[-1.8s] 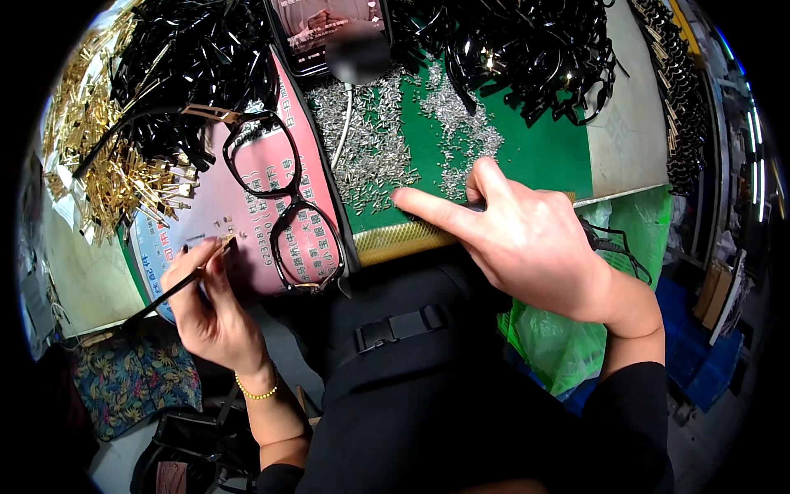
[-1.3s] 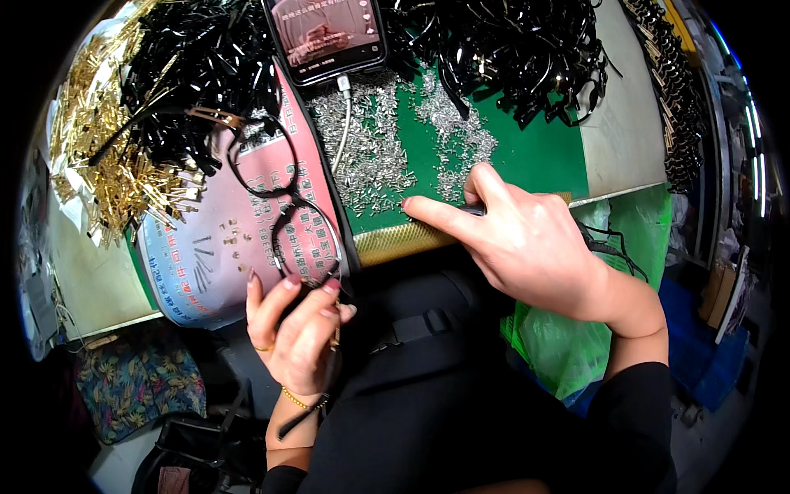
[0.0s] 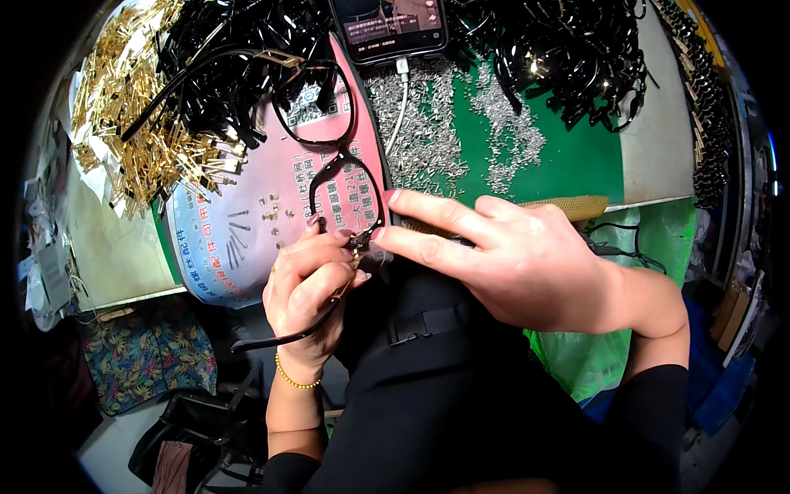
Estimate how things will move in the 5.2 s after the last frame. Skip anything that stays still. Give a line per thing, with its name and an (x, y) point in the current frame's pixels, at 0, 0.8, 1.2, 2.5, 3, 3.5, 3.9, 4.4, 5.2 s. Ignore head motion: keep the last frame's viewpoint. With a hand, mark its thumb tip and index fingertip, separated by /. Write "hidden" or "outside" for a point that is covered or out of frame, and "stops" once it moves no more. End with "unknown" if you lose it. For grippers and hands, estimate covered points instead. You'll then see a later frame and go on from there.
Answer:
black eyeglass frame: (341, 151) (340, 151) (336, 149) (347, 152) (336, 153) (125, 280) (123, 264) stops
black and gold temple arm: (309, 329) (305, 328) (304, 328) (331, 336) hidden hidden hidden hidden hidden
electric screwdriver: hidden (575, 231) (571, 227) (552, 215) (548, 222) (515, 59) (629, 94) (631, 185) (580, 206)
black plastic temple tip: hidden hidden hidden hidden hidden hidden hidden (604, 147) (581, 197)
gold metal temple piece: hidden hidden hidden hidden hidden hidden hidden (190, 169) (448, 224)
left hand: (365, 270)/(348, 262) (346, 257)/(341, 246) (364, 276)/(347, 257) (355, 260)/(350, 258) (343, 251)/(332, 239) (113, 289)/(140, 280) (157, 174)/(160, 200) (183, 169)/(177, 173) (451, 251)/(465, 230)
right hand: (473, 257)/(395, 239) (462, 253)/(388, 230) (464, 252)/(392, 231) (416, 246)/(384, 216) (418, 242)/(404, 213) (520, 71)/(538, 71) (600, 85)/(606, 89) (591, 178)/(604, 180) (518, 212)/(513, 199)

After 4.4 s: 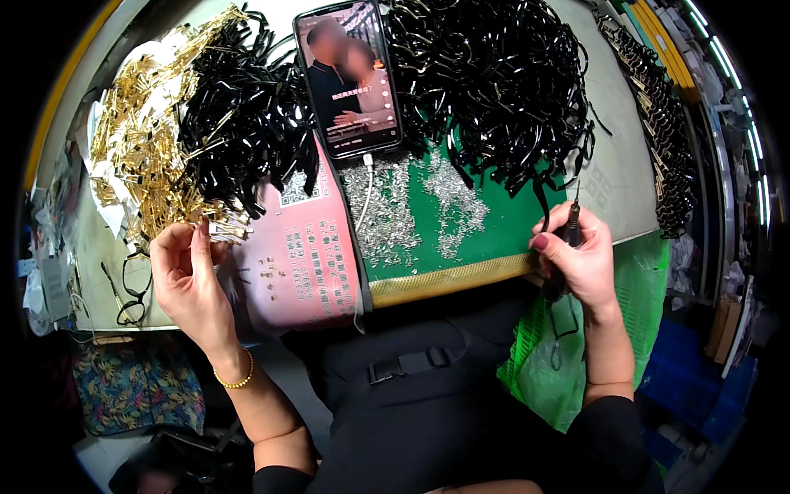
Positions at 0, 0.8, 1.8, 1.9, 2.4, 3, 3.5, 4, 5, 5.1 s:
electric screwdriver: (569, 237) (503, 264) (496, 292) (493, 288) hidden hidden hidden (451, 299) (281, 191) (268, 183)
black plastic temple tip: (543, 207) (503, 257) (499, 281) (489, 270) (396, 203) (389, 219) (373, 215) (388, 217) (176, 269) (188, 262)
gold metal temple piece: (205, 227) (405, 284) (439, 310) (442, 302) (380, 265) (380, 279) (361, 271) (371, 269) (201, 295) (205, 289)
left hand: (199, 227)/(194, 229) (407, 304)/(418, 288) (435, 315)/(439, 308) (426, 309)/(432, 303) (381, 277)/(381, 251) (382, 288)/(392, 273) (364, 280)/(373, 266) (373, 280)/(376, 258) (208, 289)/(209, 283) (209, 275)/(209, 260)
right hand: (531, 237)/(544, 236) (451, 273)/(449, 263) (450, 304)/(449, 298) (456, 305)/(461, 282) (484, 273)/(455, 247) (489, 279)/(453, 252) (475, 280)/(440, 252) (423, 297)/(393, 261) (282, 179)/(259, 131) (302, 210)/(275, 157)

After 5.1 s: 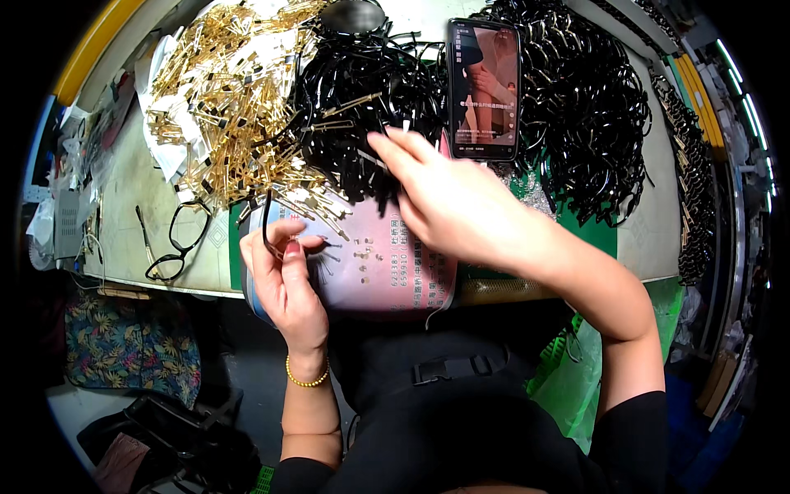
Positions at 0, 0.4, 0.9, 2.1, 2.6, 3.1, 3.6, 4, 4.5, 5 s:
electric screwdriver: (380, 162) (434, 180) (583, 276) (607, 267) (590, 284) (552, 286) hidden hidden hidden hidden
black plastic temple tip: (265, 222) (346, 80) (261, 112) (421, 335) (497, 374) (472, 373) (444, 335) (433, 344) stops
gold metal temple piece: (279, 256) hidden hidden hidden hidden hidden (425, 324) (422, 324) stops
black plastic temple tip: hidden hidden (535, 269) (598, 261) (580, 282) (486, 264) (430, 211) (445, 226) (440, 227) (437, 227)
gold metal temple piece: hidden hidden hidden (434, 247) (512, 313) (470, 296) (438, 265) (443, 276) (438, 275) (435, 276)
left hand: (288, 241)/(291, 225) (327, 108)/(312, 102) (251, 125)/(261, 81) (430, 262)/(432, 265) (505, 323)/(512, 308) (469, 308)/(474, 299) (448, 272)/(447, 267) (448, 281)/(448, 263) (442, 281)/(443, 261) (438, 280)/(443, 266)
right hand: (411, 197)/(391, 139) (435, 198)/(429, 177) (552, 282)/(556, 291) (589, 262)/(591, 259) (554, 294)/(558, 291) (546, 296)/(542, 271) (542, 296)/(517, 268) stops

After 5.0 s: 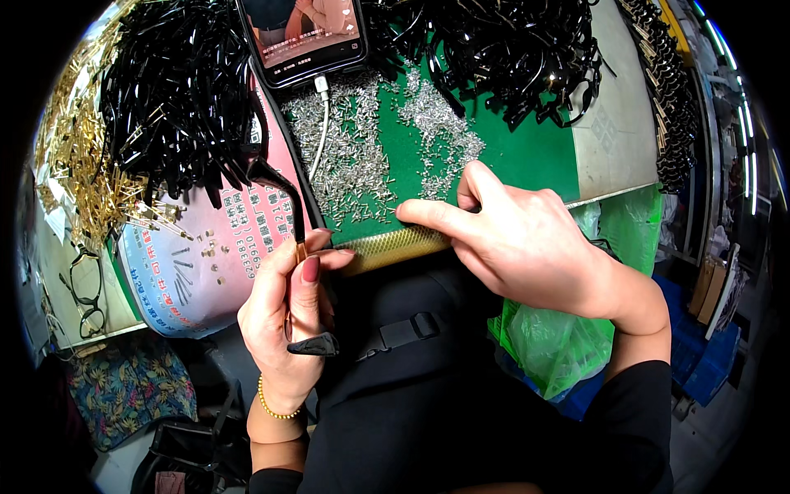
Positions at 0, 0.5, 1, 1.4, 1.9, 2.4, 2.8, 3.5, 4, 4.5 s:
electric screwdriver: hidden hidden (429, 263) (547, 161) (608, 104) (375, 287) (478, 215) (436, 227) (403, 236) (394, 230)
black plastic temple tip: (314, 346) (351, 316) (369, 323) (296, 321) (209, 314) (286, 302) (285, 290) (225, 226) (272, 180) (288, 303)
gold metal temple piece: (290, 321) hidden hidden hidden (226, 308) hidden hidden hidden hidden hidden
black plastic temple tip: (288, 188) (326, 168) (349, 172) (253, 181) (147, 202) (194, 186) (196, 130) (165, 205) (188, 194) (339, 198)
gold metal temple piece: (301, 252) (323, 232) (331, 231) (277, 232) (206, 235) (228, 232) (233, 225) (242, 213) (268, 216) hidden
black eyeglass frame: hidden hidden hidden hidden (591, 89) (314, 282) (307, 252) (320, 299) (325, 312) (324, 313)
left hand: (304, 258)/(312, 234) (327, 249)/(331, 220) (329, 247)/(327, 212) (275, 247)/(272, 218) (221, 243)/(220, 208) (248, 245)/(246, 208) (255, 208)/(263, 170) (252, 227)/(252, 198) (272, 225)/(280, 209) (274, 241)/(289, 219)
right hand: (464, 236)/(415, 209) (447, 247)/(394, 207) (397, 272)/(368, 219) (455, 252)/(454, 194) (593, 99)/(605, 88) (352, 312)/(349, 272) (466, 237)/(423, 210) (466, 237)/(406, 197) (422, 261)/(340, 242) (405, 250)/(329, 235)

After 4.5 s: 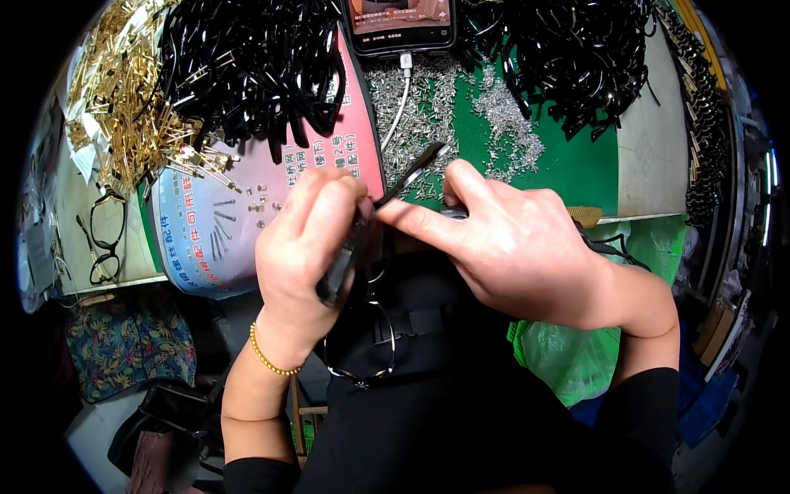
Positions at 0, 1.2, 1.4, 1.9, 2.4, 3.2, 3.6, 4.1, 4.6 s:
electric screwdriver: (456, 212) (500, 214) (485, 219) (480, 219) (475, 221) (570, 234) (570, 231) (570, 230) (560, 216)
black plastic temple tip: (338, 269) (282, 82) (168, 137) (184, 248) (328, 390) (270, 348) (319, 384) (299, 368) (282, 353)
gold metal temple piece: hidden hidden hidden (253, 238) (345, 324) (340, 267) (352, 256) (341, 237) (337, 268)
black plastic temple tip: (413, 170) (209, 48) (192, 50) (192, 50) (217, 30) (168, 58) (193, 58) (167, 63) (161, 72)
gold metal temple piece: hidden (300, 70) (309, 68) (309, 68) (318, 53) (294, 34) (300, 33) (288, 30) (295, 32)
black eyeglass frame: (368, 287) (348, 186) (341, 183) (341, 183) (343, 168) (339, 140) stops
left hand: (332, 205)/(356, 182) (307, 83)/(313, 61) (195, 119)/(223, 62) (250, 239)/(250, 225) (356, 291)/(343, 296) (351, 264)/(337, 260) (358, 261)/(354, 263) (341, 248)/(336, 239) (330, 246)/(334, 247)
right hand: (461, 234)/(391, 207) (493, 234)/(452, 207) (491, 239)/(441, 213) (484, 236)/(434, 207) (489, 239)/(417, 201) (459, 253)/(379, 230) (459, 254)/(383, 233) (459, 250)/(382, 224) (424, 242)/(388, 210)

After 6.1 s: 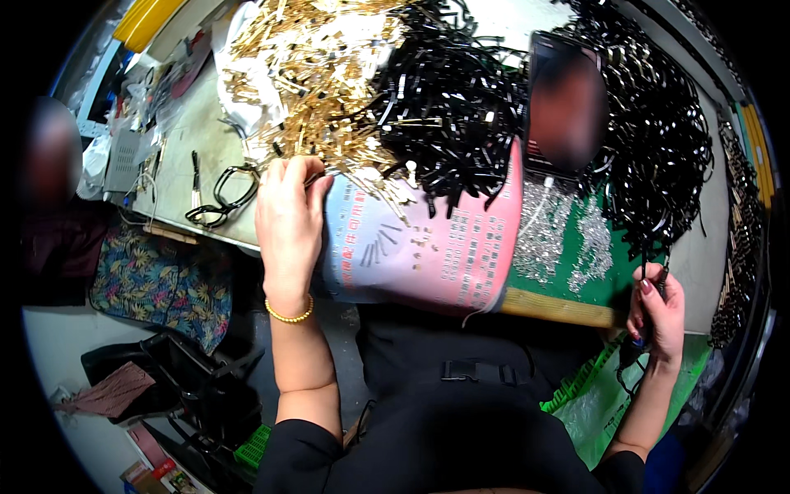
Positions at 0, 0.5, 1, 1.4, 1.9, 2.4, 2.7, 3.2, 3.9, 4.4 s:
electric screwdriver: (652, 296) (642, 305) (602, 331) (611, 345) (594, 351) (597, 345) (595, 347) (591, 350) (586, 354) (479, 184)
gold metal temple piece: hidden (349, 186) (500, 256) (538, 329) (534, 330) (515, 347) (528, 290) (530, 280) (531, 288) (400, 239)
black plastic temple tip: hidden hidden (579, 310) (581, 326) (565, 334) (538, 355) (553, 244) (553, 227) (563, 259) (362, 201)
left hand: (324, 179)/(313, 173) (327, 185)/(337, 168) (458, 261)/(477, 240) (531, 333)/(536, 316) (528, 330)/(535, 327) (506, 345)/(514, 341) (527, 300)/(536, 281) (535, 289)/(537, 275) (523, 299)/(535, 275) (416, 243)/(416, 224)
right hand: (643, 283)/(636, 275) (624, 296)/(632, 287) (576, 328)/(569, 294) (576, 340)/(572, 314) (565, 350)/(559, 325) (575, 350)/(584, 323) (593, 327)/(586, 299) (594, 324)/(584, 293) (574, 332)/(557, 301) (508, 217)/(510, 200)

